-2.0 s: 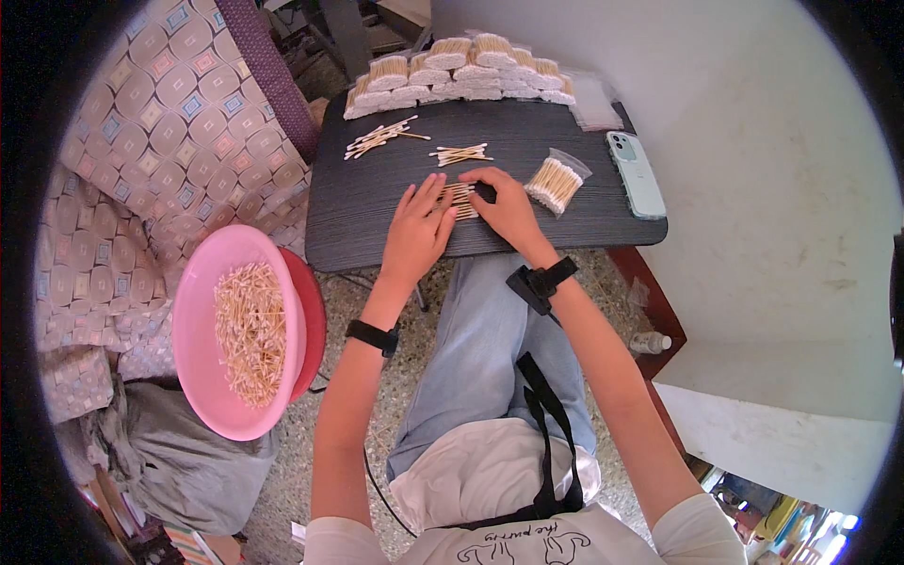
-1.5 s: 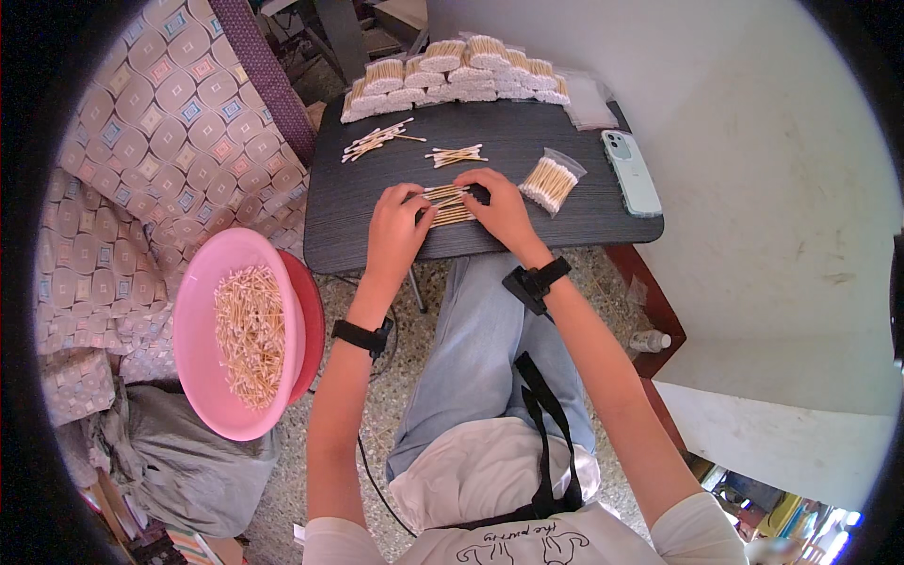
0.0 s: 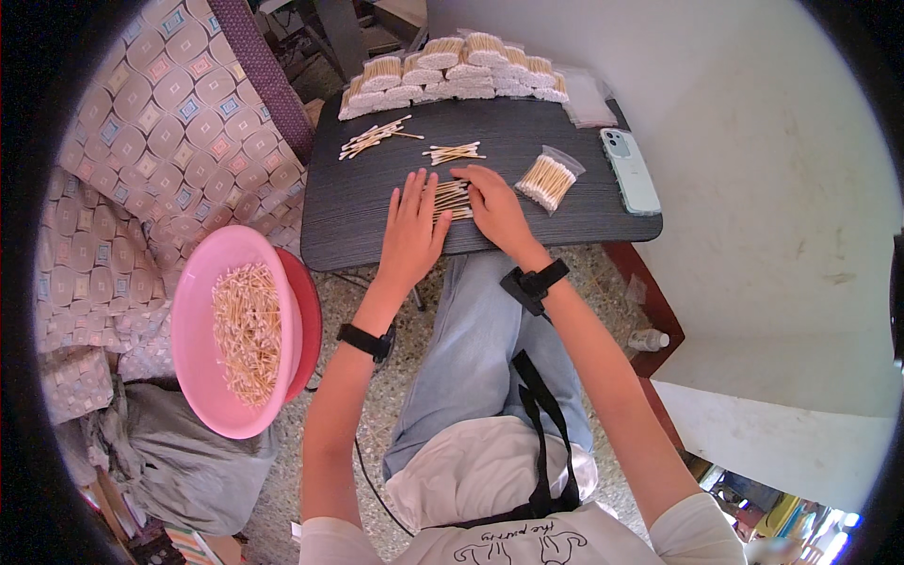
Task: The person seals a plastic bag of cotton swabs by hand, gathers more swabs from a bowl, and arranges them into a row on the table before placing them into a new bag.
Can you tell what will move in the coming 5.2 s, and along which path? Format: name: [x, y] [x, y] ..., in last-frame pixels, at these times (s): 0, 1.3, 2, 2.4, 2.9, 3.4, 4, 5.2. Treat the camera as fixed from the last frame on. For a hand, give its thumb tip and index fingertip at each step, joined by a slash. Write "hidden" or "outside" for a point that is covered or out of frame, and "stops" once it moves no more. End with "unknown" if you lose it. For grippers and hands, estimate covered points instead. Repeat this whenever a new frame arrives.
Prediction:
small bunch of cotton swabs: [453, 151] [448, 154] [447, 145] [455, 139] [444, 159] [441, 164] [449, 166] [437, 170]
left hand: [448, 211]/[433, 178] [415, 170]/[424, 164] [415, 173]/[427, 168] [415, 172]/[425, 167] [415, 177]/[413, 160] stops
right hand: [471, 187]/[457, 171] [476, 166]/[465, 148] [467, 144]/[465, 141] [474, 137]/[473, 134] [449, 165]/[455, 163] [453, 163]/[455, 163] [459, 159]/[462, 158] [454, 176]/[457, 169]

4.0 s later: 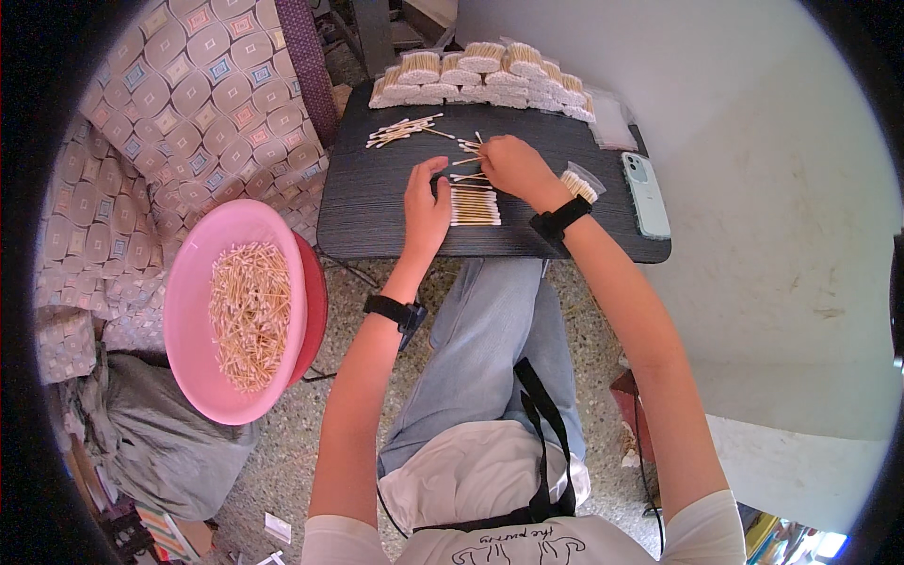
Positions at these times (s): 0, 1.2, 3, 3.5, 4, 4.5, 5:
left hand: [439, 179]/[442, 160] [436, 182]/[438, 161] [439, 183]/[441, 162] [468, 183]/[467, 169] [465, 182]/[460, 165] [449, 173]/[456, 166] [437, 157]/[451, 147]
right hand: [481, 163]/[484, 163] [474, 179]/[478, 173] [480, 170]/[465, 162] [499, 177]/[482, 165] [496, 191]/[480, 167] [489, 197]/[478, 173] [473, 174]/[467, 158]

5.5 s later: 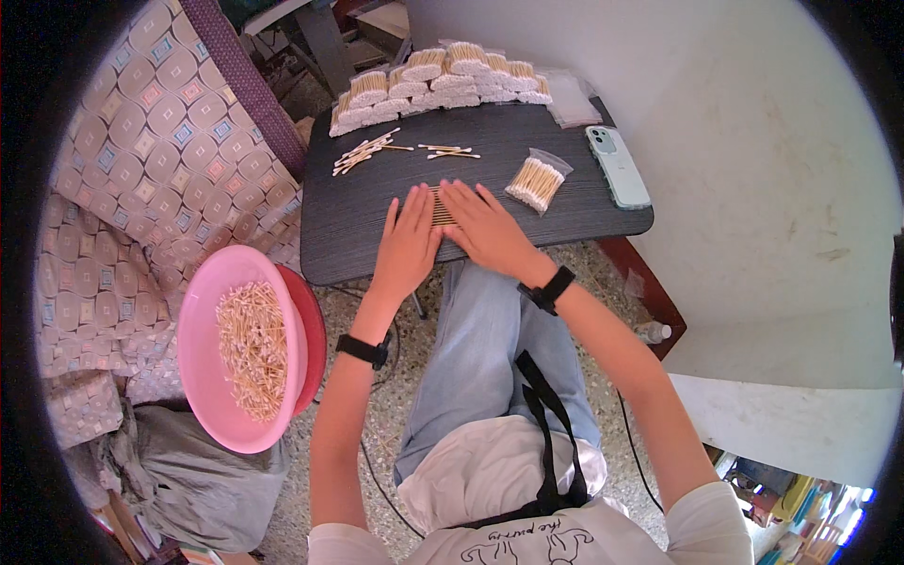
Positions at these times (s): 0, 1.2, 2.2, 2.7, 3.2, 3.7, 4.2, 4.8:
clear plastic bag of cotton swabs: [538, 179] [538, 179] [538, 179] [543, 174] [531, 197] [525, 197] stops
large bunch of aligned cotton swabs: [441, 210] hidden [461, 234] [580, 203] [573, 231] [561, 229] [550, 231] [547, 226]
left hand: [438, 226]/[431, 192] [433, 231]/[431, 228] [447, 193]/[468, 185] [550, 204]/[547, 175] [528, 220]/[526, 205] [532, 228]/[527, 224] [537, 234]/[537, 211] [541, 232]/[534, 227]
right hand: [447, 228]/[443, 192] [452, 229]/[451, 221] [469, 242]/[473, 244] [586, 213]/[585, 230] [579, 241]/[575, 260] [567, 239]/[561, 264] [555, 236]/[555, 259] [552, 225]/[553, 248]

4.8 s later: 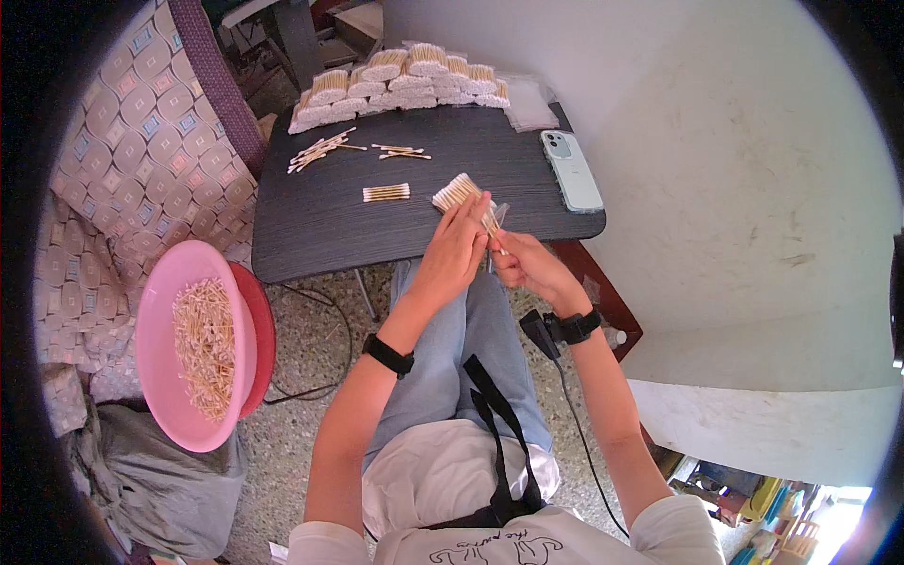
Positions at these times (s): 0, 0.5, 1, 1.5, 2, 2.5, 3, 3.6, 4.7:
clear plastic bag of cotton swabs: [466, 202] [466, 203] [466, 205] [464, 207] [465, 206] [462, 204] [463, 203] [462, 203] [487, 229]
left hand: [486, 234]/[479, 229] [482, 230]/[481, 223] [483, 229]/[482, 222] [484, 237]/[488, 222] [482, 235]/[487, 205] [477, 228]/[484, 209] [481, 230]/[477, 229] [475, 228]/[468, 232] [473, 234]/[460, 197]
right hand: [497, 228]/[498, 251] [496, 229]/[496, 252] [498, 226]/[498, 250] [481, 234]/[485, 249] [487, 237]/[496, 247] [483, 244]/[492, 244] [484, 228]/[491, 235] [479, 230]/[491, 206] [507, 208]/[504, 199]

